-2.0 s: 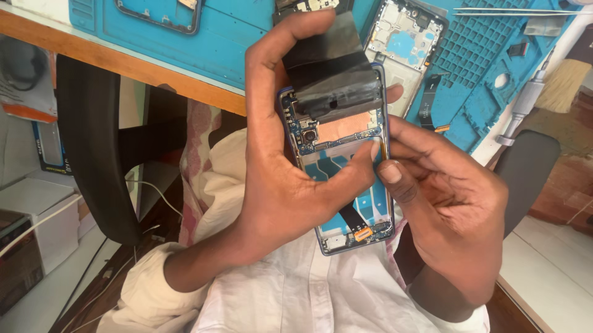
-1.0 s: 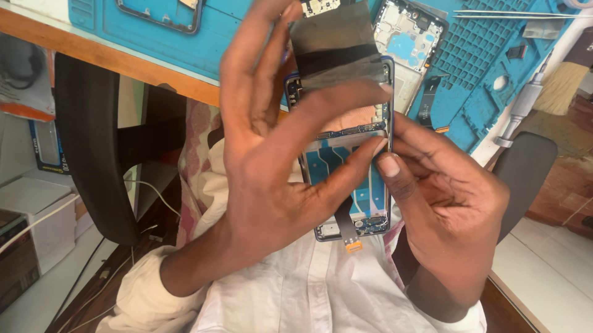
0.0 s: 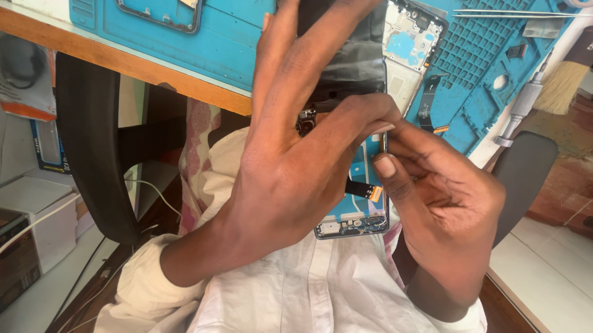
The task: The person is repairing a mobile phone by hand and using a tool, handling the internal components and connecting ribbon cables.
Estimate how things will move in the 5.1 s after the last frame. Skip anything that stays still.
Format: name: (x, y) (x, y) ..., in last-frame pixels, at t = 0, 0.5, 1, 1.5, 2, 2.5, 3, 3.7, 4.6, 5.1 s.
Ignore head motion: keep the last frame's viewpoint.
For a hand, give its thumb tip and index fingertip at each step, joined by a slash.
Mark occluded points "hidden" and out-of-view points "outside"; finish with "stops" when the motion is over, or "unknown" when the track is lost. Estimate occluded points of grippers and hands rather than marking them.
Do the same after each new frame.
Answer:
left hand: (374, 124)/(383, 112) (374, 143)/(375, 135) (366, 132)/(368, 123) (361, 141)/(366, 130) (349, 130)/(350, 121) (363, 139)/(351, 140) (356, 136)/(348, 131) (365, 141)/(368, 130) (383, 135)/(377, 111) (381, 131)/(381, 74)
right hand: (378, 163)/(392, 119) (379, 161)/(393, 115) (378, 159)/(390, 114) (370, 163)/(378, 121) (371, 160)/(380, 120) (367, 161)/(376, 123) (372, 161)/(381, 115) (382, 157)/(390, 113) (381, 158)/(388, 119) (389, 153)/(389, 131)

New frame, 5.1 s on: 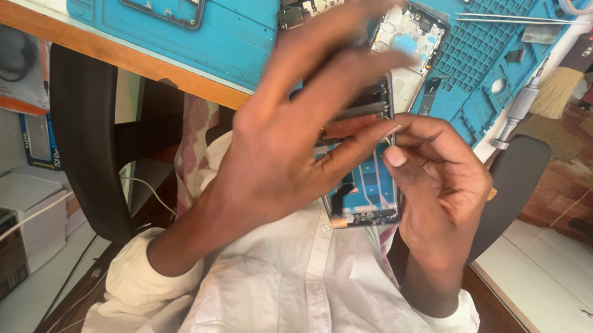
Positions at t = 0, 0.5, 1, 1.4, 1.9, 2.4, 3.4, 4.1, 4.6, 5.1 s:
opened blue phone with black film and ribbon cable: (352, 153) (352, 156) (355, 159) (353, 160) (346, 155) (344, 149) (342, 147) (340, 147) (343, 147) (350, 148)
left hand: (389, 130)/(392, 73) (385, 130)/(379, 64) (380, 139)/(384, 66) (391, 131)/(380, 68) (383, 132)/(363, 61) (374, 128)/(349, 52) (378, 124)/(356, 67) (366, 128)/(354, 70) (373, 117)/(358, 65) (365, 124)/(365, 72)
right hand: (393, 152)/(393, 131) (395, 142)/(390, 136) (394, 144)/(396, 147) (395, 144)/(396, 144) (390, 141)/(396, 132) (386, 137)/(400, 117) (385, 136)/(397, 113) (381, 137)/(405, 122) (387, 127)/(400, 124) (385, 122)/(400, 124)

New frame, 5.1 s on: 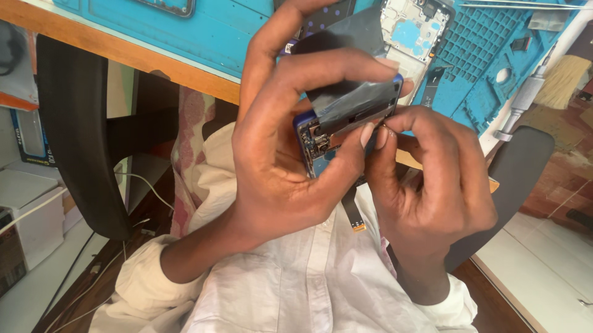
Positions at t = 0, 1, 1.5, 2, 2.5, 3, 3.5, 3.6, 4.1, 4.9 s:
opened blue phone with black film and ribbon cable: (348, 143) (342, 160) (340, 161) (338, 163) (340, 164) (341, 164) (344, 168) (344, 165) (344, 162) (339, 161)
left hand: (363, 118)/(363, 63) (381, 139)/(368, 90) (386, 149)/(364, 81) (386, 156)/(362, 75) (385, 155)/(362, 70) (387, 150)/(359, 69) (378, 146)/(352, 54) (379, 143)/(345, 51) (383, 136)/(360, 54) (380, 149)/(358, 65)
right hand: (384, 115)/(399, 117) (394, 148)/(422, 127) (391, 150)/(419, 129) (393, 154)/(418, 141) (395, 157)/(423, 144) (392, 154)/(421, 139) (391, 149)/(412, 134) (392, 151)/(412, 132) (387, 150)/(413, 131) (381, 151)/(404, 132)

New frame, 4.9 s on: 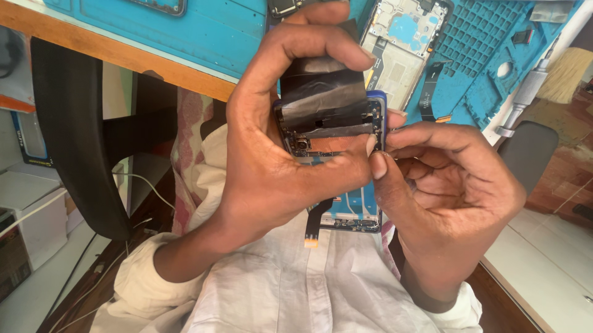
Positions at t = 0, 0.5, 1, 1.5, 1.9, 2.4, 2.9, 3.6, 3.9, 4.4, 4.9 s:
opened blue phone with black film and ribbon cable: (335, 160) (336, 158) (336, 156) (330, 148) (327, 146) (328, 146) (330, 146) (332, 144) (334, 146) (328, 143) (332, 149)
left hand: (377, 148)/(352, 63) (379, 138)/(350, 77) (375, 147)/(354, 85) (372, 132)/(351, 67) (363, 126)/(348, 66) (361, 126)/(344, 72) (360, 130)/(345, 84) (357, 127)/(332, 78) (364, 130)/(339, 75) (354, 113)/(332, 67) (358, 111)/(335, 65)
right hand: (379, 150)/(402, 130) (381, 149)/(403, 128) (379, 147)/(403, 123) (376, 151)/(394, 118) (373, 148)/(392, 113) (372, 141)/(389, 118) (371, 131)/(391, 114) (370, 123)/(388, 117) (374, 127)/(394, 117) (392, 125)/(389, 108) (389, 129)/(396, 108)

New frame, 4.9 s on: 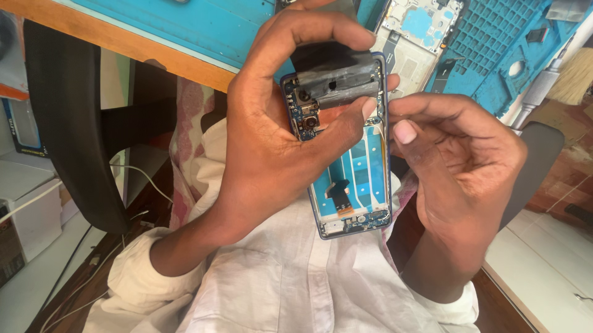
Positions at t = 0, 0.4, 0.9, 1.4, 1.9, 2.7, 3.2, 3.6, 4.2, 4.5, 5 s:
opened blue phone with black film and ribbon cable: (342, 144) (343, 141) (348, 144) (349, 148) (348, 151) (349, 154) (348, 152) (349, 156) (345, 155) (347, 156) (349, 161)
left hand: (372, 105)/(350, 55) (374, 106)/(353, 65) (377, 119)/(376, 83) (385, 130)/(380, 73) (388, 135)/(373, 62) (380, 134)/(374, 64) (386, 135)/(376, 64) (389, 138)/(380, 75) (387, 133)/(375, 71) (387, 143)/(371, 82) (401, 143)/(350, 40)
right hand: (401, 125)/(408, 103) (395, 122)/(408, 100) (392, 117)/(408, 107) (393, 125)/(412, 117) (398, 132)/(416, 118) (399, 137)/(418, 121) (397, 133)/(416, 120) (396, 138)/(418, 128) (397, 140)/(417, 130) (397, 140)/(419, 131) (399, 142)/(420, 136)

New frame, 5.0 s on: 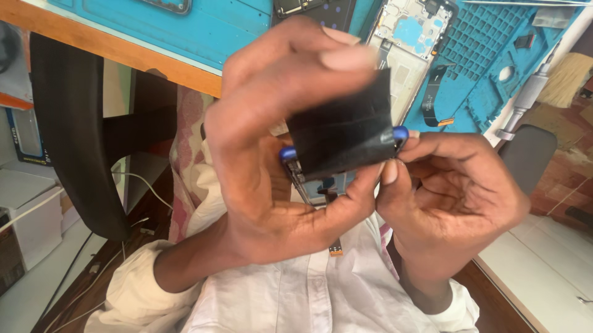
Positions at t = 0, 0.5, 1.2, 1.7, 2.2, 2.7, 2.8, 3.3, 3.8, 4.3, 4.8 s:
opened blue phone with black film and ribbon cable: (341, 170) (329, 155) (343, 156) (340, 152) (339, 152) (336, 152) (335, 153) (334, 154) (329, 149) (331, 149) (334, 150)
left hand: (389, 153)/(335, 60) (356, 131)/(310, 22) (371, 123)/(339, 38) (372, 130)/(348, 49) (369, 130)/(354, 55) (363, 131)/(354, 63) (365, 133)/(353, 62) (371, 131)/(356, 84) (365, 131)/(351, 77) (363, 135)/(352, 69) (365, 133)/(365, 89)
right hand: (390, 151)/(410, 144) (367, 169)/(379, 124) (379, 126)/(392, 115) (381, 130)/(391, 122) (377, 135)/(389, 125) (374, 136)/(389, 119) (375, 137)/(391, 120) (373, 138)/(389, 121) (370, 138)/(384, 121) (371, 136)/(384, 121) (381, 133)/(387, 126)

